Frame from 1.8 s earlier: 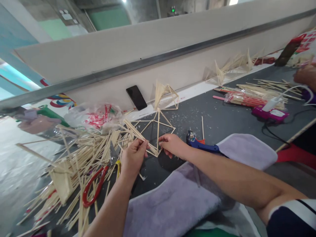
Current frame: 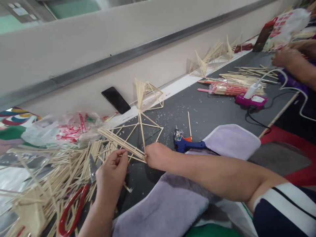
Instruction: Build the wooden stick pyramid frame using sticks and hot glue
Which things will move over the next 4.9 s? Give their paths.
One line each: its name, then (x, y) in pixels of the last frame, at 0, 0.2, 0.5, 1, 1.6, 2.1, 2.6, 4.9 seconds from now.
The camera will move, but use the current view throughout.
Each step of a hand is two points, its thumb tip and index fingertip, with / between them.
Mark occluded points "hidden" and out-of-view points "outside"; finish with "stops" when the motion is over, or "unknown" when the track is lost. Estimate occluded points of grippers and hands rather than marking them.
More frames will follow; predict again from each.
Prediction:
blue hot glue gun: (186, 144) (186, 144) (186, 144) (186, 144) (183, 143) (184, 134) (156, 161) (160, 159)
single wooden stick: (143, 135) (135, 135) (106, 144) (134, 144) (136, 134) (136, 153) (69, 176) (107, 206)
left hand: (128, 155)/(128, 154) (130, 154)/(131, 153) (127, 154)/(130, 151) (140, 162)/(144, 166) (145, 153)/(148, 158) (139, 173)/(142, 178) (82, 184)/(92, 168) (109, 218)/(122, 207)
right hand: (149, 158)/(149, 158) (145, 154)/(146, 155) (137, 166)/(138, 169) (140, 131)/(136, 129) (198, 152)/(184, 138) (192, 144)/(181, 129) (140, 185)/(144, 178) (144, 181)/(152, 176)

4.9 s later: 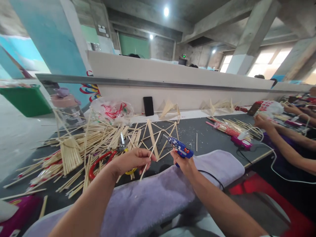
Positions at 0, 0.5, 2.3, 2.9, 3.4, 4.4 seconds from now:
blue hot glue gun: (181, 147) (181, 147) hidden (206, 145) stops
single wooden stick: (151, 155) (153, 158) (154, 139) (155, 134) (148, 134) (151, 136)
left hand: (153, 160)/(155, 161) (155, 164)/(157, 165) (159, 144)/(158, 142) (163, 144)/(159, 146) (158, 145)/(155, 147) (159, 145)/(156, 148)

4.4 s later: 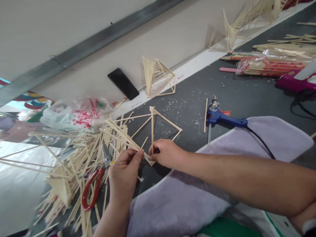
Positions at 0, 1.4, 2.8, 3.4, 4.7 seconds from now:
left hand: (142, 152)/(141, 156) (135, 138)/(136, 138) (141, 141)/(139, 141) (141, 141)/(139, 141) (132, 136)/(132, 134)

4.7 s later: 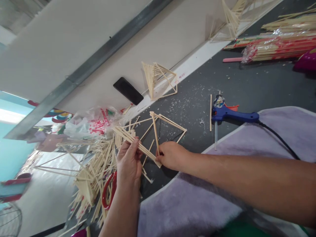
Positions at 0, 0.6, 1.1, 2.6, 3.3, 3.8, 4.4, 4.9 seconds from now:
single wooden stick: (137, 144) (138, 144) (138, 145) (137, 144) (134, 147) (131, 149) (131, 149) (139, 144)
left hand: (138, 140)/(138, 138) (144, 144)/(143, 143) (147, 147)/(145, 145) (135, 142)/(134, 137) (131, 141)/(127, 140) (129, 142)/(123, 139) (128, 143)/(122, 138) (134, 136)/(126, 131)

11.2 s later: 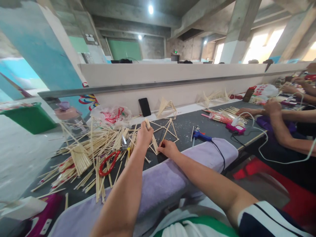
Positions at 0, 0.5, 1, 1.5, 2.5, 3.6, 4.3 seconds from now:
left hand: (150, 129)/(147, 123) (150, 128)/(146, 123) (149, 125)/(144, 122) (146, 125)/(143, 125) (157, 130)/(150, 126) (143, 142)/(139, 135) (160, 142)/(158, 145)

